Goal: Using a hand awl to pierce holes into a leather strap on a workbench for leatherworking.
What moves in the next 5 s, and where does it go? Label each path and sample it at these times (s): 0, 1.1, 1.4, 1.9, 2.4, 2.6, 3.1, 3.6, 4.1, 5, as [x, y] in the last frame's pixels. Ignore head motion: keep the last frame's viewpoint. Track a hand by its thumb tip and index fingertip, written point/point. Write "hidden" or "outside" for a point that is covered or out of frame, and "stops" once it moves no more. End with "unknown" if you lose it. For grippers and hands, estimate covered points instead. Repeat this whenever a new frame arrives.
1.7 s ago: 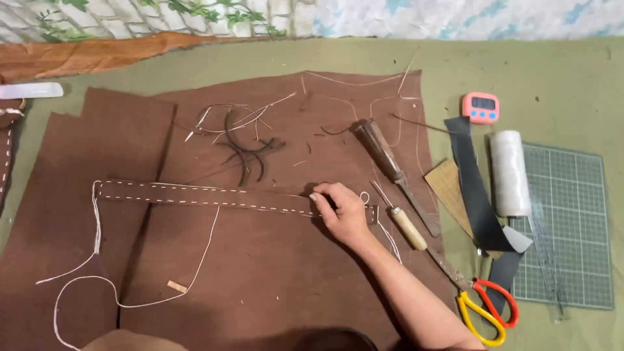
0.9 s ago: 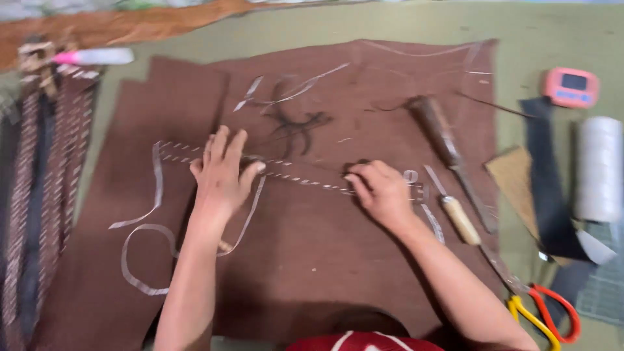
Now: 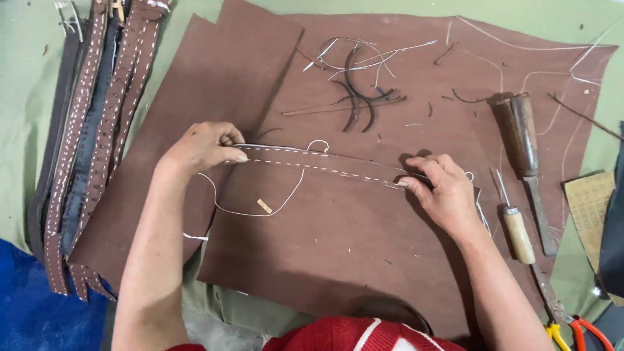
brown leather strap with white stitching: [327, 165] [326, 165] [326, 162] [328, 165] [331, 165] [330, 164] [332, 165] [333, 164] [328, 166] [326, 178]
left hand: [242, 160]/[240, 146] [386, 188]/[386, 176] [384, 188]/[386, 174] [385, 190]/[389, 170] [383, 191]/[388, 174] [386, 188]/[387, 175] [386, 187]/[388, 178] [387, 182]/[385, 178] stops
right hand: [401, 178]/[406, 160] [409, 196]/[410, 179] [408, 197]/[409, 174] [406, 197]/[407, 177] [405, 196]/[407, 178] [405, 197]/[407, 179] [402, 192]/[405, 171] [400, 188]/[401, 184] [401, 185]/[403, 184] [492, 243]/[517, 223]

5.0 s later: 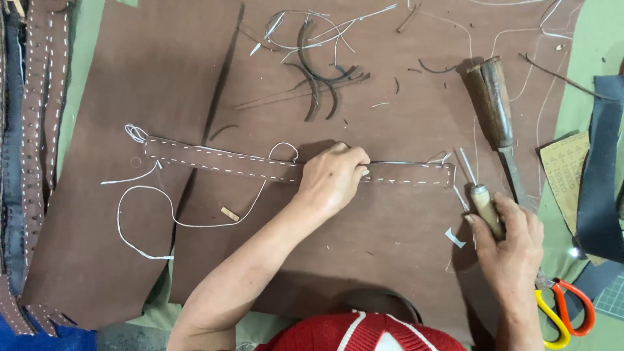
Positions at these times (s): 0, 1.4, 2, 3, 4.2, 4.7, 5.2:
awl with pale wooden handle: [483, 201] [437, 146] [432, 147] [380, 168] [381, 167] [368, 176] [378, 165]
chisel with thick dark wooden handle: [503, 139] [503, 139] [503, 139] [508, 136] outside [450, 195] [513, 158]
left hand: [361, 169]/[362, 167] [360, 174]/[354, 161] [360, 174]/[354, 161] [392, 177]/[395, 162] [392, 175]/[394, 160] [386, 176]/[397, 163] [394, 174]/[394, 157]
right hand: [473, 220]/[496, 197] [412, 145]/[419, 141] [400, 149]/[410, 142] [485, 137]/[519, 118] [487, 214]/[481, 192] [433, 213]/[443, 159] [436, 170]/[470, 129]

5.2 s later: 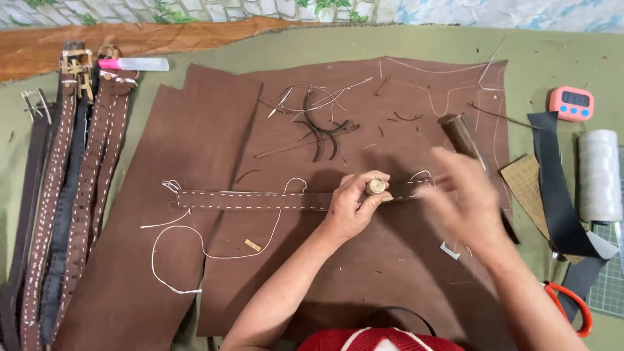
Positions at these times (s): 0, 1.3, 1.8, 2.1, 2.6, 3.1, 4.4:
awl with pale wooden handle: [374, 187] [410, 196] [406, 192] [393, 193] [399, 198] [402, 203] [417, 199]
left hand: [388, 194]/[386, 180] [381, 230]/[366, 197] [382, 229]/[366, 197] [381, 230]/[366, 197] [382, 230]/[367, 197] stops
right hand: [419, 187]/[437, 153] [432, 201]/[437, 202] [423, 196]/[433, 207] [399, 211]/[410, 174] [406, 210]/[403, 200] [405, 209]/[410, 205] [392, 193]/[394, 185]

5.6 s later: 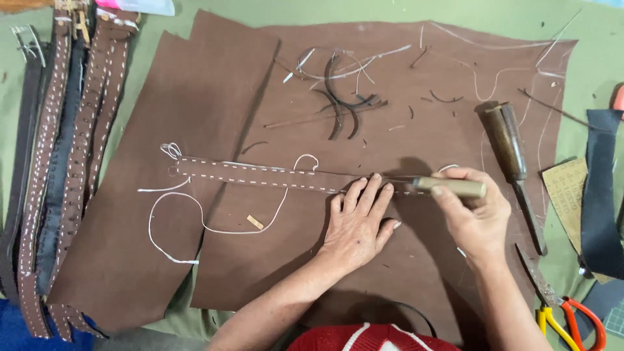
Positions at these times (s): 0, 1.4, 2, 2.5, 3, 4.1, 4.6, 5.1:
awl with pale wooden handle: [438, 185] [419, 216] [409, 220] [415, 221] [416, 216] [410, 222] stops
left hand: [395, 224]/[390, 185] [395, 224]/[387, 185] [392, 221]/[380, 181] [393, 220]/[380, 182] [382, 209]/[380, 188] [373, 185]/[370, 181] [378, 186]/[378, 185] [374, 190]/[377, 184]
right hand: [437, 186]/[452, 172] [429, 209]/[416, 217] [412, 228]/[410, 222] [417, 229]/[418, 208] [407, 228]/[412, 208] [408, 235]/[415, 215] [407, 237]/[415, 217] [414, 236]/[417, 217]

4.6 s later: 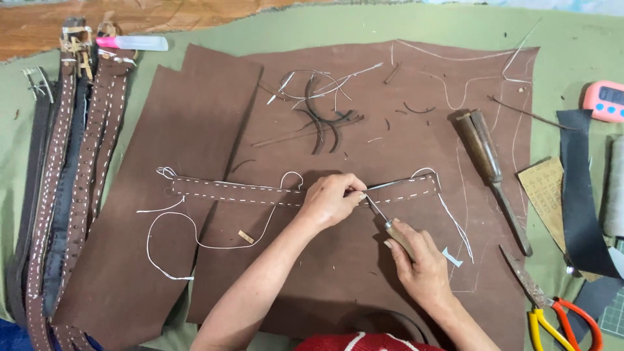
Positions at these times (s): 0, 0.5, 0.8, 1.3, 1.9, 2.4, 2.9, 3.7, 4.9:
brown leather strap with white stitching: [302, 199] [305, 201] [306, 202] [307, 198] [319, 197] [320, 196] [319, 195] [328, 185] [337, 189]
awl with pale wooden handle: [393, 230] [396, 230] [389, 235] [418, 232] [435, 231] [429, 229] [426, 229] [419, 212] hidden
left hand: [360, 194]/[361, 194] [358, 198]/[359, 192] [353, 200]/[358, 194] [360, 194]/[363, 187] [398, 196]/[396, 190] [398, 194]/[402, 187] [402, 192]/[403, 189] [393, 167]/[406, 170] [408, 193]/[416, 196]
right hand: [391, 242]/[396, 221] [398, 241]/[400, 222] [391, 245]/[391, 234] [420, 239]/[415, 228] [432, 239]/[429, 222] [429, 235]/[423, 218] [426, 235]/[421, 219] [413, 224]/[420, 201] [430, 165]/[407, 192]

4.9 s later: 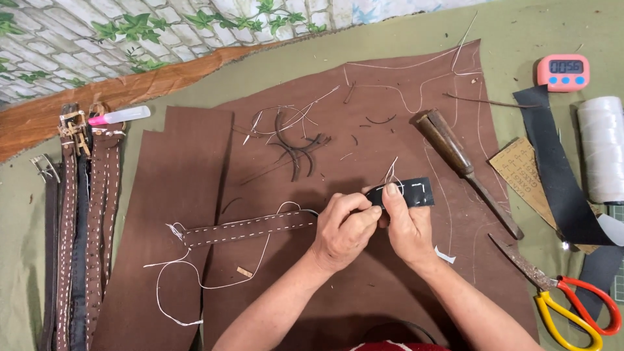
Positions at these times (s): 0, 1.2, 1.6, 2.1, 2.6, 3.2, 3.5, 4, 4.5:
brown leather strap with white stitching: [305, 219] [310, 214] [312, 219] [310, 214] [306, 213] [318, 209] [321, 210] [318, 212] [316, 213]
left hand: [372, 210]/[379, 212] [374, 206]/[378, 210] [376, 208]/[379, 207] [365, 201]/[369, 197] [366, 195]/[370, 192] [396, 211]/[392, 206] [400, 208]/[399, 197] [422, 200]/[416, 197] [395, 187]/[397, 186]
right hand: [384, 181]/[370, 210] [381, 179]/[371, 215] [387, 183]/[376, 218] [372, 175]/[368, 214] [384, 179]/[369, 195] [413, 235]/[407, 232] [413, 236]/[406, 226] stops

